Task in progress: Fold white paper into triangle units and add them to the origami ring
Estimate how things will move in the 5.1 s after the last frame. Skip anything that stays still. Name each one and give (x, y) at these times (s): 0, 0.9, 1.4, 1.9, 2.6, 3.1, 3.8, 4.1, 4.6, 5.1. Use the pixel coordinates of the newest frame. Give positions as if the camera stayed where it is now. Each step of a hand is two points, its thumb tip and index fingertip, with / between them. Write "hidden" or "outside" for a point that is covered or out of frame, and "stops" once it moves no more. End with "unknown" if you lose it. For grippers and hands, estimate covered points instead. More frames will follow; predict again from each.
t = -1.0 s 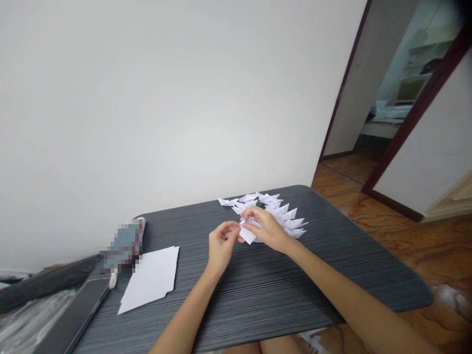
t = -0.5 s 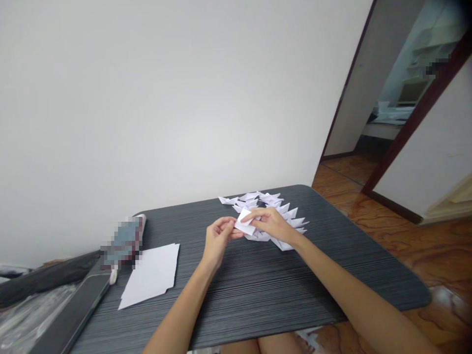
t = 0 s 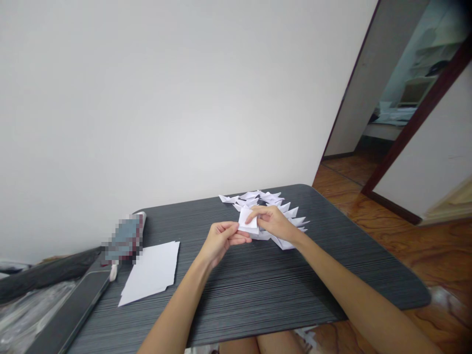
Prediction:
left hand: (242, 224)/(246, 230) (245, 228)/(248, 233) (245, 230)/(247, 234) (247, 230)/(247, 234) (250, 230)/(248, 235) (251, 233)/(248, 238) (249, 232)/(250, 230) (245, 227)/(249, 231) (247, 231)/(248, 232) (248, 230)/(246, 238)

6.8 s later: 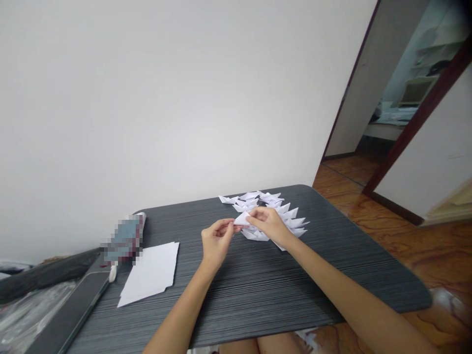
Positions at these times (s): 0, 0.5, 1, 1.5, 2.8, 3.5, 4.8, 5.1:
left hand: (236, 223)/(236, 221) (238, 223)/(238, 223) (244, 227)/(248, 230) (245, 227)/(248, 232) (246, 227)/(245, 237) (239, 222)/(242, 225) (233, 220)/(232, 218) (234, 221)/(233, 218)
right hand: (244, 219)/(249, 221) (247, 215)/(253, 220) (245, 219)/(253, 223) (244, 220)/(252, 219) (244, 224)/(245, 228) (243, 221)/(246, 226) (240, 227)/(232, 219) (240, 225)/(232, 220)

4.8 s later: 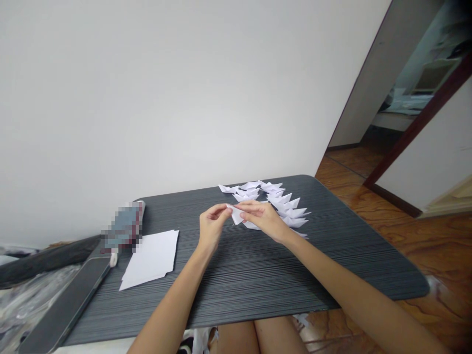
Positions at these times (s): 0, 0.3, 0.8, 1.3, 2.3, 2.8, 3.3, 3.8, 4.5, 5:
small folded white paper: (236, 214) (238, 215) (235, 217) (240, 223) (241, 213) (248, 212) (240, 213) (242, 216) (251, 223) (245, 225)
left hand: (232, 209)/(231, 207) (234, 210)/(233, 207) (233, 210)/(230, 209) (243, 216)/(234, 212) (245, 217)/(240, 213) (244, 215)/(243, 213) (235, 211)/(237, 208) (241, 215)/(238, 207) (246, 217)/(247, 223) (240, 216)/(241, 217)
right hand: (239, 216)/(232, 208) (240, 214)/(231, 209) (238, 216)/(233, 212) (241, 216)/(244, 215) (243, 213)/(236, 206) (247, 212)/(239, 204) (248, 211)/(235, 203) (244, 209)/(239, 203) (246, 206)/(249, 216) (243, 217)/(251, 227)

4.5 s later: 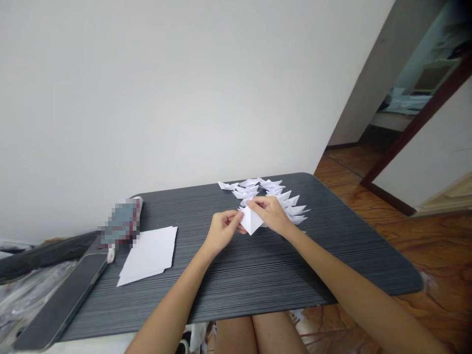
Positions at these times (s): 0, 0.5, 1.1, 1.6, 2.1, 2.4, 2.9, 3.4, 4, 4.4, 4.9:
small folded white paper: (251, 219) (244, 221) (237, 209) (238, 210) (239, 207) (238, 209) (241, 216) (238, 204) (242, 208) (243, 206) (246, 211)
left hand: (246, 214)/(247, 220) (240, 213)/(241, 214) (228, 205)/(229, 204) (242, 215)/(245, 207) (239, 212)/(245, 207) (242, 215)/(248, 211) (245, 220)/(252, 211) (240, 213)/(244, 208) (238, 212)/(243, 209) (238, 212)/(241, 208) (241, 213)/(238, 215)
right hand: (246, 203)/(249, 213) (242, 214)/(251, 224) (242, 215)/(242, 213) (247, 204)/(234, 202) (247, 215)/(240, 208) (244, 216)/(239, 214) (244, 215)/(241, 216) (243, 214)/(240, 210) (245, 212)/(243, 207) (244, 210)/(246, 210) (244, 209)/(256, 210)

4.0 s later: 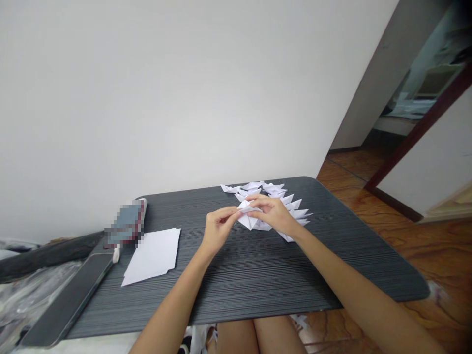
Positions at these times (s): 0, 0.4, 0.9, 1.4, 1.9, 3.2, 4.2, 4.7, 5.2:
small folded white paper: (246, 210) (246, 209) (249, 213) (252, 217) (252, 217) (249, 217) (249, 218) (245, 209) (246, 213)
left hand: (242, 214)/(246, 212) (241, 214)/(244, 210) (244, 216)/(241, 217) (246, 216)/(238, 203) (247, 217)/(249, 212) (246, 216)/(247, 219) (246, 217)/(243, 205) (240, 214)/(242, 221) (240, 215)/(239, 211)
right hand: (248, 215)/(246, 210) (247, 212)/(249, 212) (247, 212)/(259, 213) (248, 212)/(259, 213) (249, 210)/(261, 213) (246, 216)/(249, 217) (250, 216)/(246, 206) (250, 212)/(248, 219) (249, 215)/(239, 213)

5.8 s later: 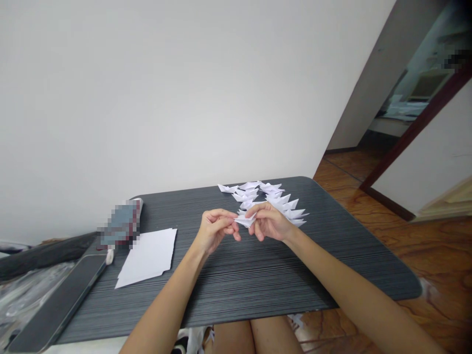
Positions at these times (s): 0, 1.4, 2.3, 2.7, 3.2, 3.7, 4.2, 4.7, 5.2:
small folded white paper: (245, 220) (247, 216) (246, 220) (244, 215) (241, 218) (243, 212) (240, 211) (242, 211) (238, 213)
left hand: (235, 221)/(237, 219) (241, 219)/(244, 224) (239, 218)/(241, 229) (237, 216)/(239, 223) (240, 216)/(245, 210) (241, 223)/(244, 208) (240, 223)/(244, 208) (239, 221)/(243, 206) (233, 214)/(234, 212)
right hand: (254, 217)/(245, 219) (250, 208)/(247, 210) (245, 206)/(246, 228) (247, 202)/(246, 215) (241, 217)/(241, 216) (239, 217)/(232, 217) (240, 217)/(228, 215) (242, 217)/(230, 211) (246, 214)/(240, 214)

